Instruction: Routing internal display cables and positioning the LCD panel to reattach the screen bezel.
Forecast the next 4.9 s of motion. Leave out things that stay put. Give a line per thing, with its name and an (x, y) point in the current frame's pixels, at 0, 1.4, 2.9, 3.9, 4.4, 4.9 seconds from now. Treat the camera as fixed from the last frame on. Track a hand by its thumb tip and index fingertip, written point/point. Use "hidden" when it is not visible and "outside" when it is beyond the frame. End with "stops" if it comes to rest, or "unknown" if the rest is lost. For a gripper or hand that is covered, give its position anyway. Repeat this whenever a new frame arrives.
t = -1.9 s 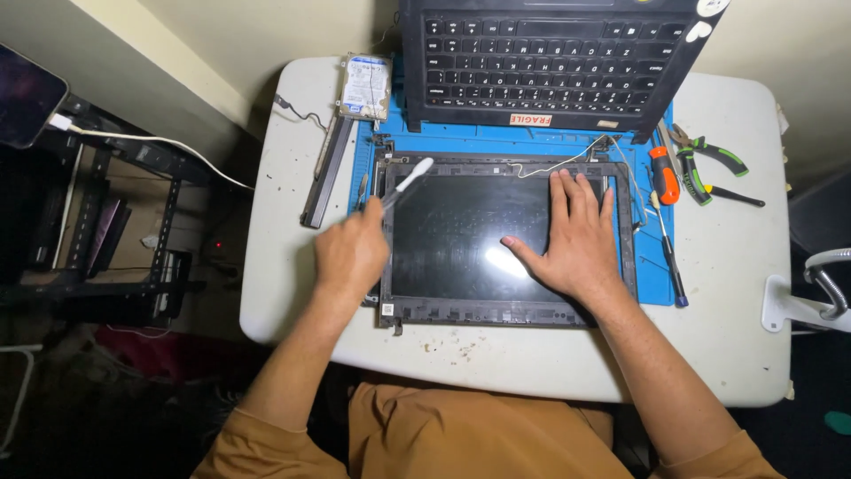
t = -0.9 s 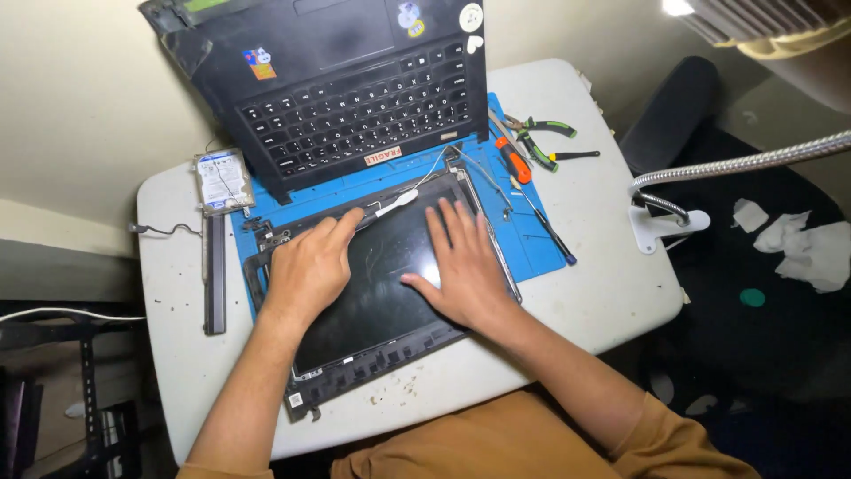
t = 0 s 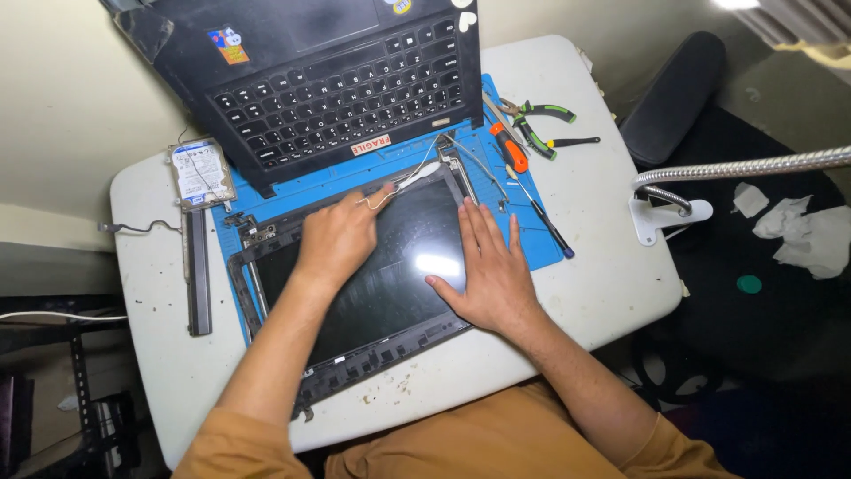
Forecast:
white and grey toothbrush: (399, 186) (441, 223) (443, 231) (428, 199) (410, 174) (419, 207)
left hand: (366, 210)/(392, 192) (420, 266)/(433, 232) (416, 266)/(435, 239) (420, 192)/(404, 184) (399, 182)/(379, 186) (409, 239)/(417, 208)
right hand: (428, 277)/(460, 212) (447, 259)/(458, 207) (479, 246)/(491, 224) (471, 283)/(482, 275) (471, 281)/(486, 273) (470, 286)/(480, 269)

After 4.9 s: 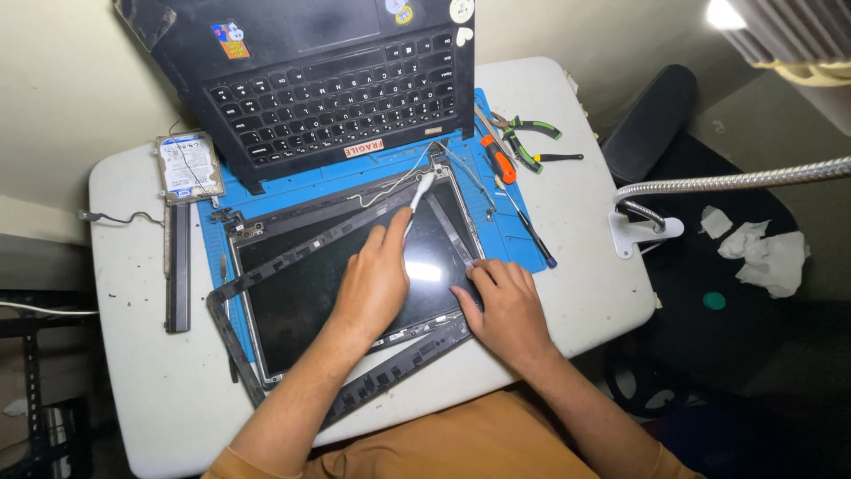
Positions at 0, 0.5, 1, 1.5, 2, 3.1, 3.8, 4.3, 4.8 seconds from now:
white and grey toothbrush: (411, 210) (414, 210) (434, 234) (417, 217) (427, 228) (445, 276) (464, 335) (468, 374) (335, 395)
black screen bezel frame: (354, 303) (345, 304) (341, 301) (339, 297) (339, 294) (343, 293) (343, 293) (345, 288) (361, 276)
left hand: (400, 242)/(409, 212) (418, 263)/(412, 219) (429, 292)/(431, 243) (401, 268)/(414, 220) (412, 277)/(426, 233) (424, 327)/(438, 279) (428, 400)/(457, 340) (432, 429)/(462, 375) (291, 462)/(327, 402)
right hand: (457, 290)/(467, 274) (454, 280)/(452, 246) (467, 277)/(464, 245) (468, 275)/(464, 243) (467, 276)/(466, 243) (438, 221)/(429, 200) (431, 227)/(425, 189) (433, 224)/(424, 186) (431, 218)/(424, 181)

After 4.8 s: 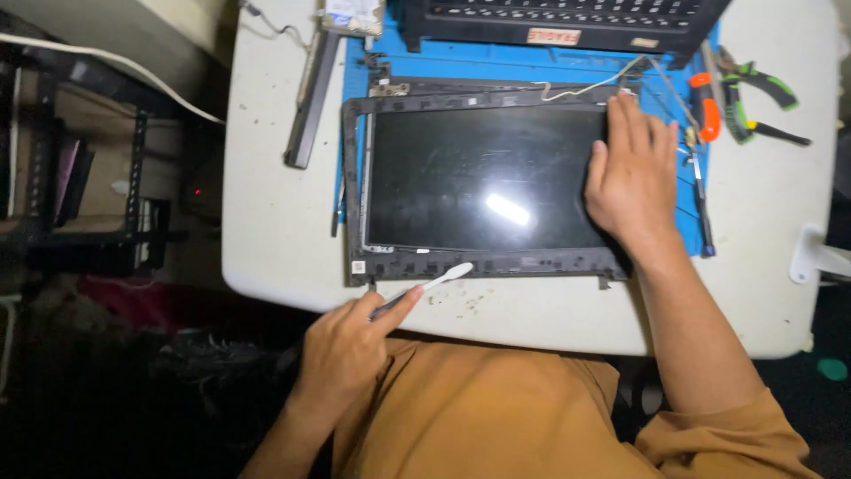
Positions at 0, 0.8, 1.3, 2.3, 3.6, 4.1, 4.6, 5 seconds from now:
white and grey toothbrush: (425, 287) (315, 288) (344, 232) (365, 293) (360, 318) (362, 284) (377, 188) (372, 202)
black screen bezel frame: (488, 182) (489, 186) (487, 194) (524, 189) (517, 192) (524, 190) stops
left hand: (366, 330)/(418, 291) (288, 323)/(310, 294) (352, 258)/(348, 260) (353, 338)/(358, 301) (322, 364)/(351, 318) (340, 329)/(358, 291) (364, 243)/(375, 196) (352, 253)/(369, 208)
right hand: (598, 146)/(612, 99) (602, 149)/(610, 104) (461, 295)/(465, 246) (403, 264)/(392, 217) stops

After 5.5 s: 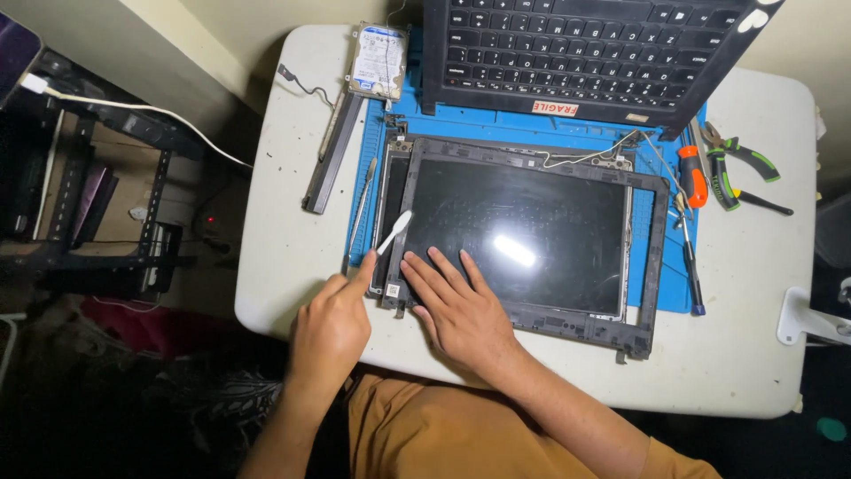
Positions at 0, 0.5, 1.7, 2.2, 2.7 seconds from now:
white and grey toothbrush: (379, 250) (385, 173) (395, 301) (348, 229) (365, 171)
black screen bezel frame: (527, 243) (526, 242) (639, 104) (719, 177) (743, 186)
left hand: (353, 295)/(374, 258) (364, 215)/(381, 180) (356, 311)/(390, 297) (317, 265)/(338, 234) (337, 207)/(357, 173)
right hand: (413, 307)/(403, 264) (413, 307)/(405, 264) (706, 247)/(663, 254) outside/(817, 145) outside/(846, 300)

